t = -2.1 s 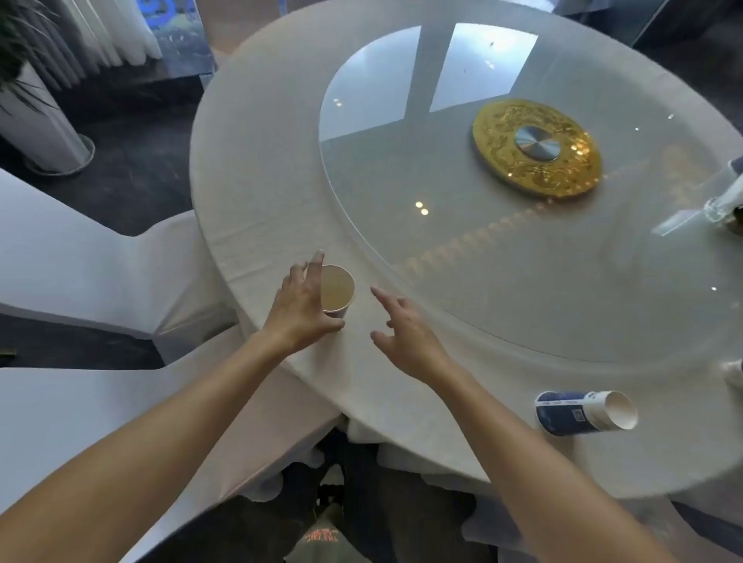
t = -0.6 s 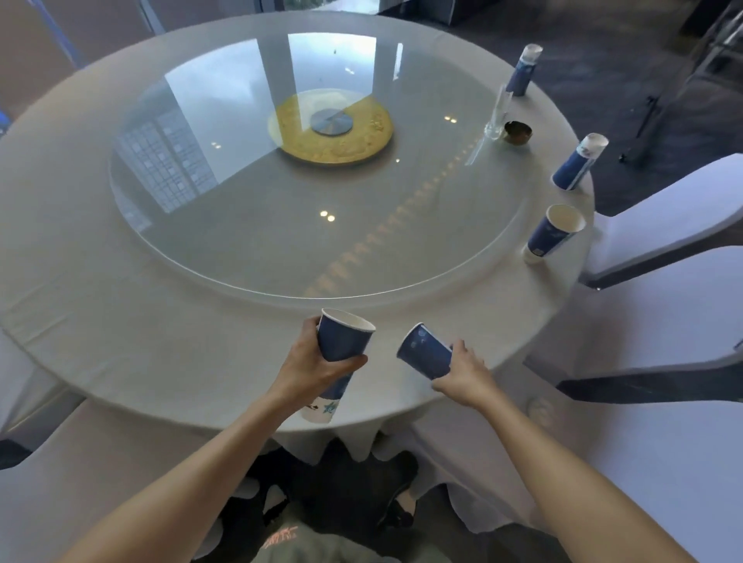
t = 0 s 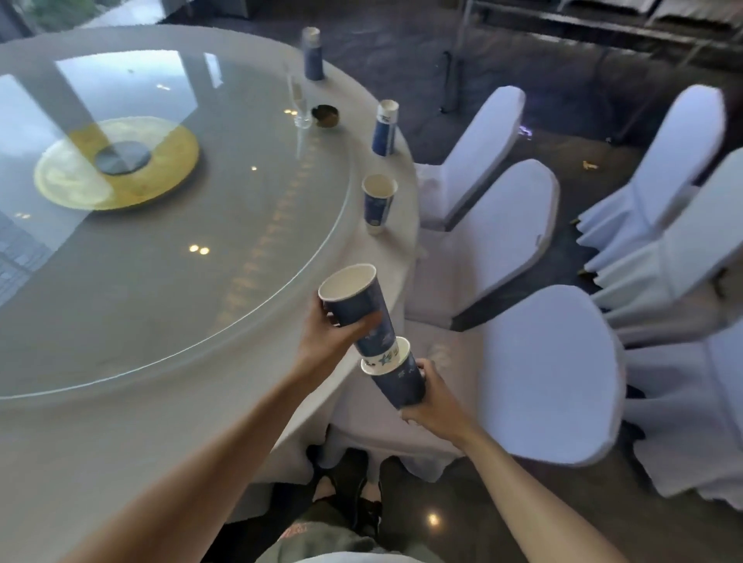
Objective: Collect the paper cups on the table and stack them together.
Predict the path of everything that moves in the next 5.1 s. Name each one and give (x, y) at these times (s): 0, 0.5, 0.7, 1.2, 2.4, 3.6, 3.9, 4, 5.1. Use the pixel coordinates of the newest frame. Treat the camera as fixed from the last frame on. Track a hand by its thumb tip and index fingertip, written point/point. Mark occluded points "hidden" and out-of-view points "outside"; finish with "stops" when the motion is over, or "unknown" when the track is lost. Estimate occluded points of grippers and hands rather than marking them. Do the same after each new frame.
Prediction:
blue paper cup: (360, 311) (404, 332) (402, 335) (442, 333) (426, 378) (576, 274) (561, 260) (546, 260) (435, 249)
blue paper cup: (395, 375) (401, 372) (395, 374) (457, 358) (428, 378) (653, 260) (640, 243) (623, 242) (491, 226)
left hand: (382, 326)/(350, 294) (416, 365)/(396, 328) (415, 363)/(390, 319) (463, 355)/(430, 316) (444, 392)/(417, 374) (597, 283)/(564, 264) (583, 268)/(554, 250) (565, 263)/(534, 249) (457, 243)/(422, 257)
right hand: (405, 415)/(412, 379) (395, 393)/(414, 356) (394, 397)/(411, 360) (470, 361)/(455, 313) (458, 376)/(453, 375) (577, 280)/(578, 289) (570, 266)/(578, 275) (552, 254)/(547, 265) (389, 207)/(361, 186)

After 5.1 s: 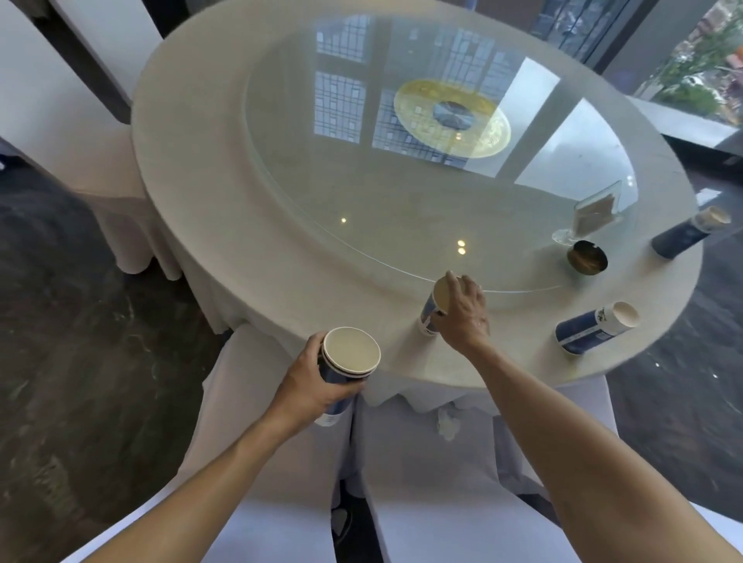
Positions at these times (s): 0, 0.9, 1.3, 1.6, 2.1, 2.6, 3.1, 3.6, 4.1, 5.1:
blue paper cup: (351, 353) (539, 347) (541, 382) (496, 407) (438, 412) (455, 435) (523, 424) (562, 413) (603, 399) (723, 363)
blue paper cup: (337, 388) (547, 380) hidden hidden hidden hidden hidden hidden hidden hidden
blue paper cup: (435, 306) (522, 415) (518, 427) (478, 435) (422, 434) (437, 457) (498, 437) (535, 430) (582, 428) (703, 384)
blue paper cup: (594, 329) (594, 329) (594, 329) (594, 329) (594, 329) (594, 329) (594, 329) (594, 329) (592, 337) (679, 405)
crumpled white tissue: (448, 425) (448, 425) (448, 425) (448, 425) (448, 425) (477, 452) (533, 423) (564, 421) (611, 410) (730, 373)
left hand: (364, 386)/(339, 337) (575, 388)/(517, 334) (559, 437)/(527, 386) (512, 446)/(489, 410) (450, 441)/(425, 405) (464, 466)/(438, 425) (532, 458)/(512, 405) (570, 450)/(545, 399) (624, 435)/(590, 396) outside/(689, 355)
right hand: (433, 315)/(451, 274) (528, 415)/(535, 349) (541, 424)/(537, 363) (520, 416)/(502, 400) (454, 444)/(437, 410) (480, 447)/(483, 448) (527, 425)/(522, 416) (595, 392)/(573, 378) (623, 338)/(603, 314) (698, 440)/(699, 406)

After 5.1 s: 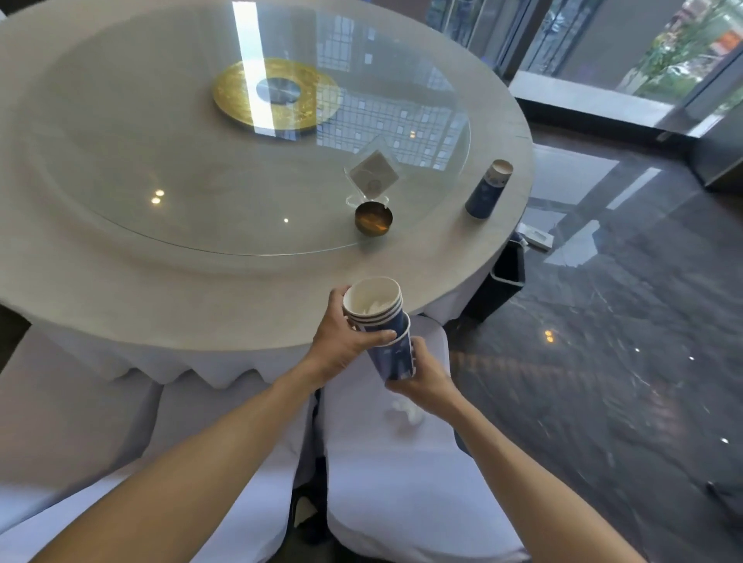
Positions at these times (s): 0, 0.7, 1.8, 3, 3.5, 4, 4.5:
blue paper cup: (373, 298) (355, 355) (387, 371) (586, 410) (623, 345) (540, 238) (490, 203)
blue paper cup: (394, 354) (343, 389) (371, 398) (536, 418) (578, 363) (524, 274) (482, 244)
crumpled white tissue: (373, 308) (352, 364) (384, 377) hidden hidden hidden hidden
crumpled white tissue: (407, 410) (407, 410) (418, 382) hidden hidden (547, 244) (495, 207)
left hand: (395, 342)/(359, 295) (366, 394)/(340, 358) (390, 404)/(373, 369) (598, 447)/(575, 399) (642, 381)/(608, 341) (565, 261)/(525, 245) (516, 225)/(475, 213)
right hand: (385, 386)/(399, 353) (404, 403)/(407, 362) (418, 383)/(420, 384) (603, 392)/(566, 397) (671, 345)/(645, 341) (594, 237)/(586, 202) (529, 183)/(502, 162)

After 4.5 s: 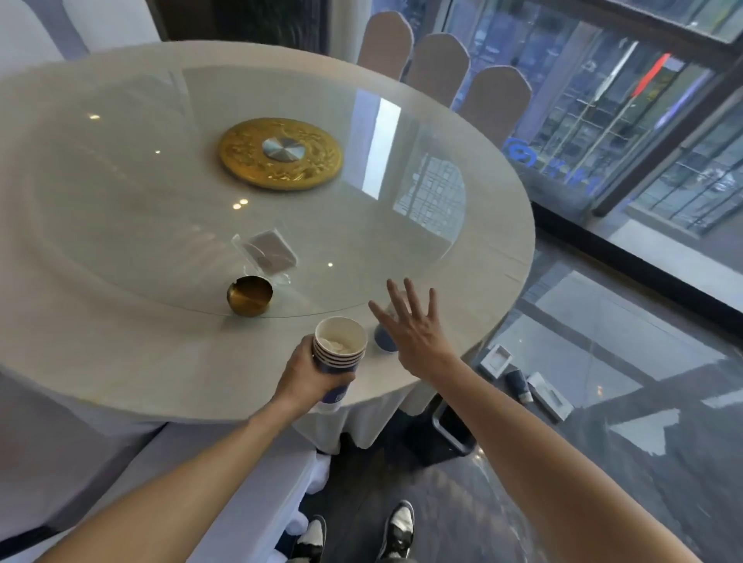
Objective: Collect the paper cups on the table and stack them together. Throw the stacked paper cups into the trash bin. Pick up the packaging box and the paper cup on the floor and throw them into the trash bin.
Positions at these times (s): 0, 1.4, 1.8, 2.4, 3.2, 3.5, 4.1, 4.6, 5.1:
blue paper cup: (341, 338) (424, 302) (496, 328) (562, 361) (490, 401) (479, 410) hidden hidden hidden
blue paper cup: (385, 334) (427, 358) (476, 383) (533, 404) hidden hidden hidden hidden hidden
crumpled white tissue: (337, 345) hidden (491, 333) (560, 365) (488, 403) (476, 410) hidden hidden hidden
left hand: (353, 380)/(324, 341) (439, 328)/(410, 294) (510, 355)/(487, 313) (580, 390)/(559, 346) (491, 412)/(484, 401) (480, 415)/(475, 414) (493, 391)/(491, 383) (601, 363)/(588, 339) (652, 361)/(644, 328)
right hand: (407, 335)/(375, 295) (424, 383)/(436, 360) (480, 394)/(482, 379) (585, 370)/(563, 371) (500, 412)/(494, 407) (484, 415)/(479, 418) (517, 398)/(512, 393) (628, 376)/(625, 367) (682, 369)/(695, 350)

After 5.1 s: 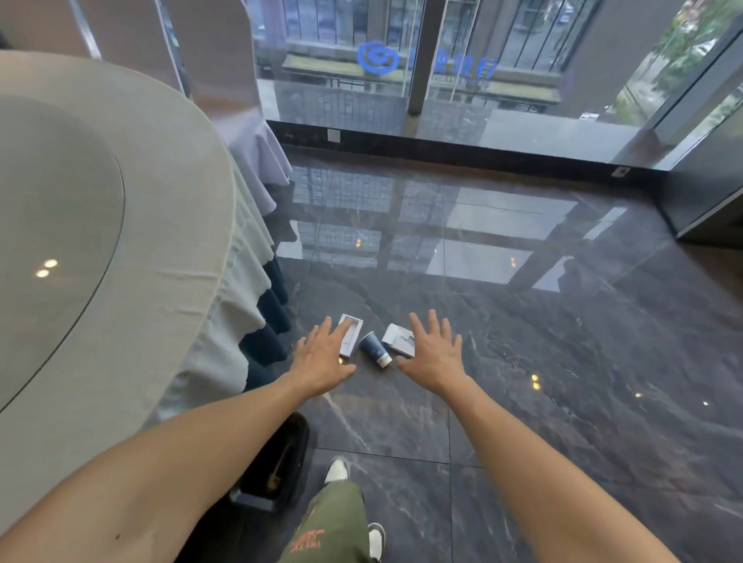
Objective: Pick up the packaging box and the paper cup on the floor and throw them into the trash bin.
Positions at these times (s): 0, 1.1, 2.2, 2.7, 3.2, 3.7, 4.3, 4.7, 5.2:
blue paper cup: (375, 349) (375, 349) (375, 349) (375, 349) (375, 349) (418, 339) (406, 297) (372, 311) (338, 383)
white printed packaging box: (401, 340) (401, 340) (408, 338) (376, 309) (375, 321) (385, 323) (377, 293) (335, 312) (282, 400)
white inner box tray: (348, 334) (348, 334) (349, 342) (358, 322) (359, 327) (369, 328) (351, 303) (307, 329) (249, 424)
left hand: (356, 364)/(347, 315) (377, 310)/(360, 297) (352, 342)/(337, 335) (362, 309)/(357, 320) (373, 323)/(367, 323) (385, 326)/(373, 324) (375, 297)/(356, 298) (334, 318)/(312, 321) (279, 414)/(253, 420)
right hand: (398, 353)/(415, 312) (408, 319)/(415, 296) (408, 334)/(418, 333) (381, 304)/(384, 310) (413, 336)/(418, 326) (413, 332)/(424, 326) (400, 288)/(419, 281) (367, 301)/(383, 292) (330, 369)/(348, 363)

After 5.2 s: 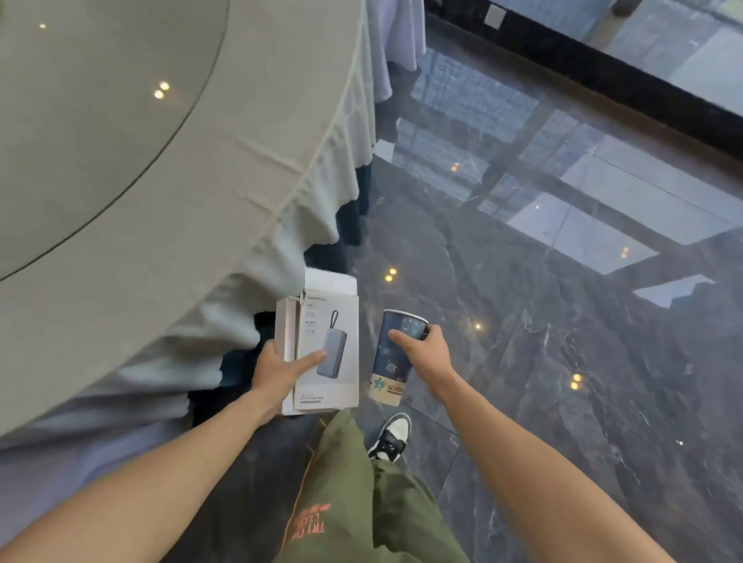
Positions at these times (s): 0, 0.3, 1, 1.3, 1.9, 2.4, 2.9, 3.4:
blue paper cup: (395, 356) (319, 383) (244, 366) (235, 365) (215, 363) (215, 363) (215, 363) hidden
white printed packaging box: (327, 344) (257, 384) (205, 410) (215, 402) (267, 397) (257, 361) stops
white inner box tray: (287, 349) (217, 391) (175, 406) (185, 399) (191, 421) (206, 411) (233, 411) (291, 383)
left hand: (320, 359)/(292, 349) (256, 394)/(228, 387) (200, 420)/(186, 400) (211, 410)/(199, 394) (197, 398)/(188, 406) (199, 396)/(193, 400) (224, 394)/(227, 404) (257, 375)/(249, 364)
right hand: (391, 334)/(412, 332) (339, 360)/(366, 359) (284, 370)/(303, 384) (244, 386)/(246, 398) (282, 401)/(288, 404) (274, 391)/(283, 401) (247, 430)/(242, 434) (290, 378)/(308, 388)

